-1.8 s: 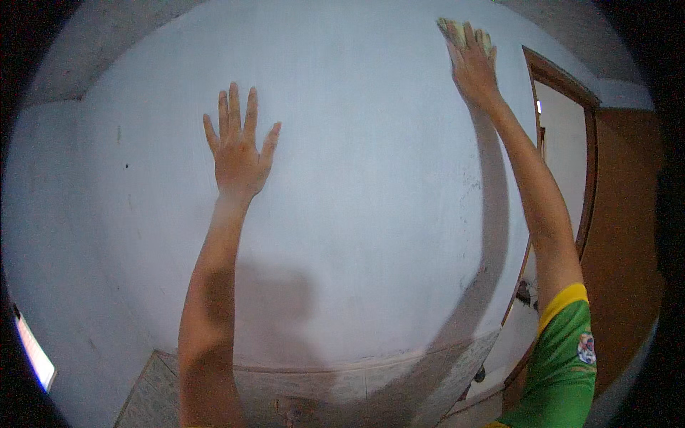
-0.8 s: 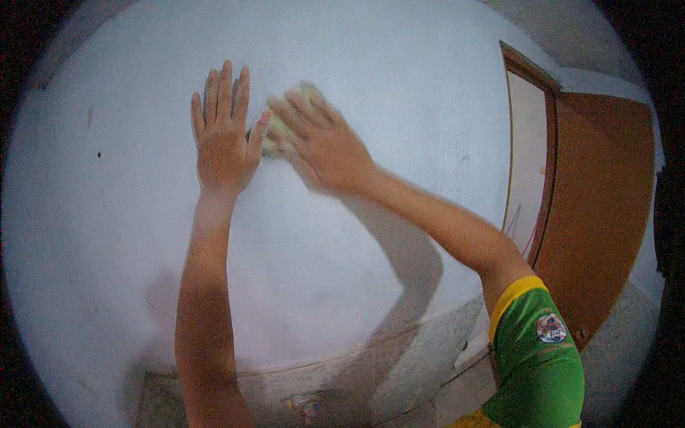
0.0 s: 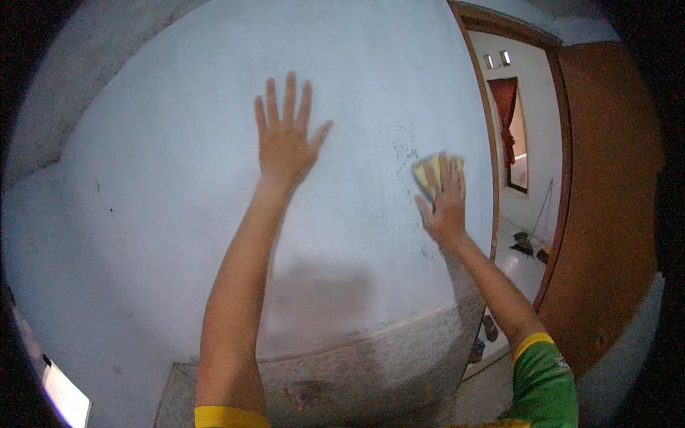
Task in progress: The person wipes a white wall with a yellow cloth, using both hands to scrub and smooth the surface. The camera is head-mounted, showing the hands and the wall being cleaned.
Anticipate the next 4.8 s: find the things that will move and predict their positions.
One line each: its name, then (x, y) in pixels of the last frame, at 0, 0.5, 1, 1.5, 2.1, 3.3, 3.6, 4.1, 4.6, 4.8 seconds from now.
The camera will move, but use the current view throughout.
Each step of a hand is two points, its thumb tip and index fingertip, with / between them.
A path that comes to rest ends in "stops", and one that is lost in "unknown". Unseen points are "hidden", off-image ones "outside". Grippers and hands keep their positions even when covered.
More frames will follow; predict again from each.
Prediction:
yellow cloth: (437, 177) (326, 111) (368, 1) (417, 26) (400, 173) (416, 50) (418, 26) (392, 17) (444, 77) (380, 138)
left hand: (332, 125)/(315, 83) (248, 147)/(228, 113) unknown
right hand: (419, 190)/(426, 160) (332, 137)/(313, 119) (346, 30)/(339, 5) (386, 46)/(391, 18) (390, 194)/(374, 173) outside (421, 44)/(413, 26) (394, 46)/(385, 26) (440, 101)/(440, 74) (388, 163)/(383, 137)

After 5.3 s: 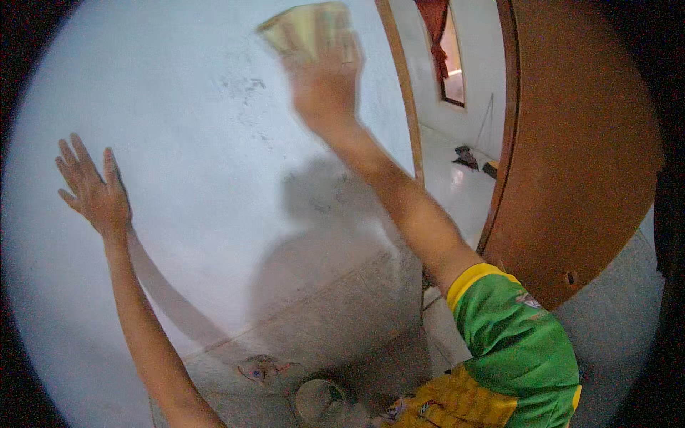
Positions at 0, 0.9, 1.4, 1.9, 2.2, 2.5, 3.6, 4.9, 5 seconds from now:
yellow cloth: (307, 34) (379, 204) (381, 225) (390, 221) (342, 247) (444, 247) (385, 228) (202, 125) (181, 192)
left hand: (110, 150)/(77, 133) (169, 198)/(134, 177) (250, 68)/(225, 17) (331, 166)/(353, 124) (375, 129)/(390, 88) (371, 247)/(398, 229) (210, 280)/(172, 281) (232, 278)/(195, 278) (232, 279)/(196, 278)
right hand: (287, 79)/(291, 46) (361, 212)/(370, 191) (363, 237)/(371, 216) (367, 237)/(386, 217) (340, 257)/(344, 237) (426, 256)/(436, 238) (387, 235)/(369, 232) (202, 160)/(185, 129) (200, 214)/(175, 198)

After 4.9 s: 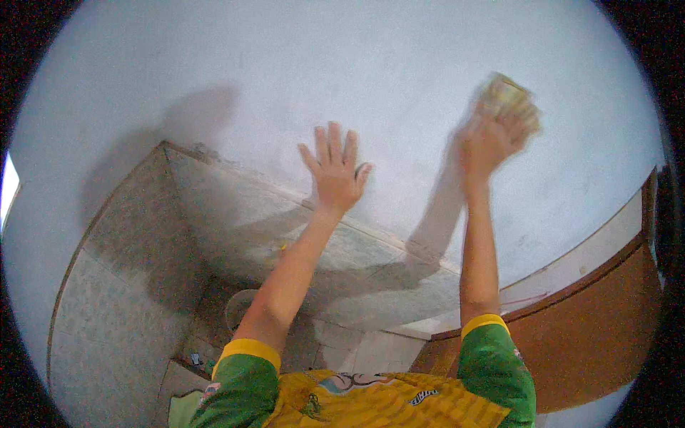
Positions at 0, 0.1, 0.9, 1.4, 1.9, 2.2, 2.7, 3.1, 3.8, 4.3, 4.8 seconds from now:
yellow cloth: (507, 104) (439, 92) (355, 162) (387, 186) (392, 209) (294, 118) (359, 152) (347, 166) (300, 154) (291, 140) (277, 140)
left hand: (369, 164)/(350, 131) (365, 164)/(348, 132) (308, 144)/(290, 115) (390, 173)/(384, 168) (391, 216)/(385, 203) (310, 128)/(298, 106) (365, 160)/(341, 143) (357, 165)/(332, 154) (329, 159)/(304, 153) (317, 148)/(291, 144) (293, 142)/(270, 139)
right hand: (477, 106)/(497, 87) (425, 115)/(431, 88) (362, 174)/(350, 157) (394, 178)/(390, 169) (414, 206)/(409, 191) (503, 163)/(516, 145) (533, 141)/(560, 129) (539, 141)/(563, 128) (537, 139)/(560, 125) (534, 136)/(556, 121) (530, 134)/(555, 123)

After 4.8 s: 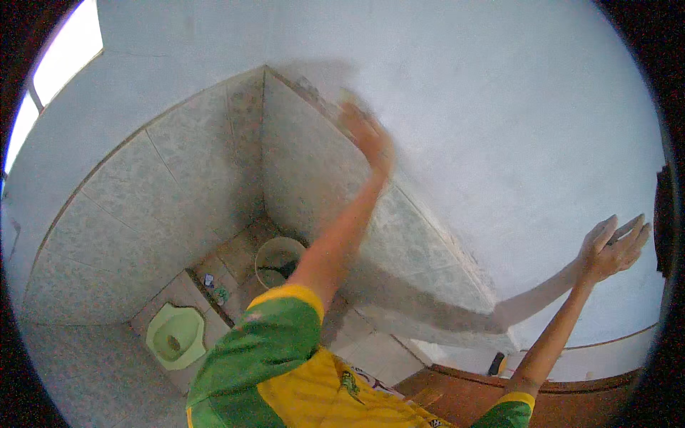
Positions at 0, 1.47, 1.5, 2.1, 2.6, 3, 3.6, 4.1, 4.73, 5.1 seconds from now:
yellow cloth: (351, 109) (403, 69) (404, 83) (431, 109) (417, 85) (453, 165) (434, 72) (520, 53) (546, 5) hidden
left hand: (367, 116)/(345, 105) (404, 59)/(397, 32) (409, 81)/(407, 52) (436, 121)/(446, 96) (430, 98)/(439, 77) (447, 167)/(470, 162) (443, 91)/(465, 74) (515, 67)/(540, 57) (545, 30)/(569, 24) unknown
right hand: (611, 208)/(638, 208) (543, 151)/(579, 132) unknown

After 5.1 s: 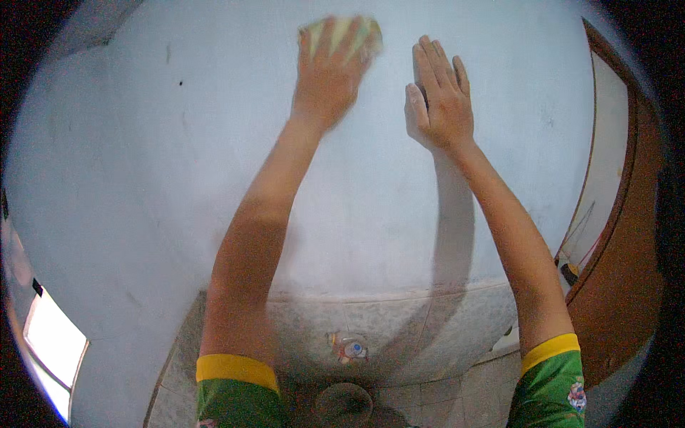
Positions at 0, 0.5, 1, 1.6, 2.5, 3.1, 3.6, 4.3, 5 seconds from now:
yellow cloth: (340, 40) outside outside outside outside outside outside outside (256, 18)
left hand: (357, 64)/(365, 36) (333, 16)/outside outside outside outside outside outside outside (272, 13)/outside
right hand: (405, 90)/(419, 46) (406, 91)/(419, 48) (398, 100)/(414, 52) (485, 60)/(505, 27) (487, 64)/(504, 33) (489, 65)/(497, 34) (480, 37)/(489, 8) (454, 26)/outside (467, 26)/(489, 1)

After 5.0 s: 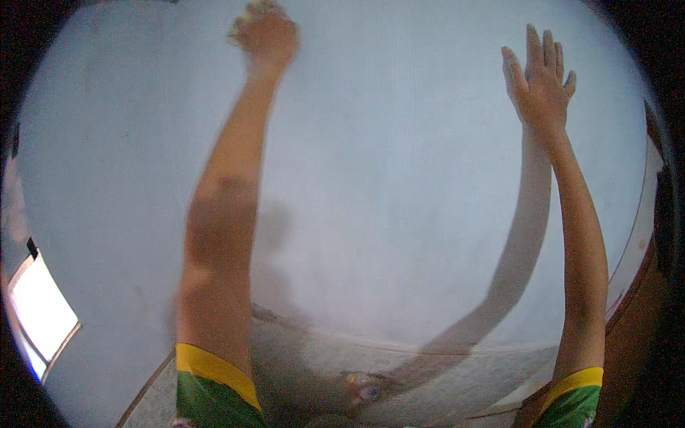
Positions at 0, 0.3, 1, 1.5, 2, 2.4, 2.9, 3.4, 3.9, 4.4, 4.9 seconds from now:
yellow cloth: (255, 20) (274, 38) (340, 109) (360, 82) (345, 1) (349, 65) (420, 36) (455, 29) (401, 87) (378, 177) (395, 188)
left hand: (273, 16)/outside outside (348, 123)/(345, 88) (363, 93)/(358, 60) (365, 4)/outside (363, 82)/(363, 46) (419, 48)/(435, 27) (458, 43)/(475, 23) (398, 111)/(418, 83) (373, 196)/(386, 170) (408, 208)/(420, 178)
right hand: (503, 52)/(532, 24) (480, 38)/(511, 7) (488, 43)/(517, 15) (497, 47)/(524, 19) (496, 43)/(521, 16) (496, 44)/(522, 18) (483, 69)/(496, 27) (494, 76)/(514, 39) (452, 178)/(450, 121) (446, 172)/(457, 121) (450, 204)/(461, 155)

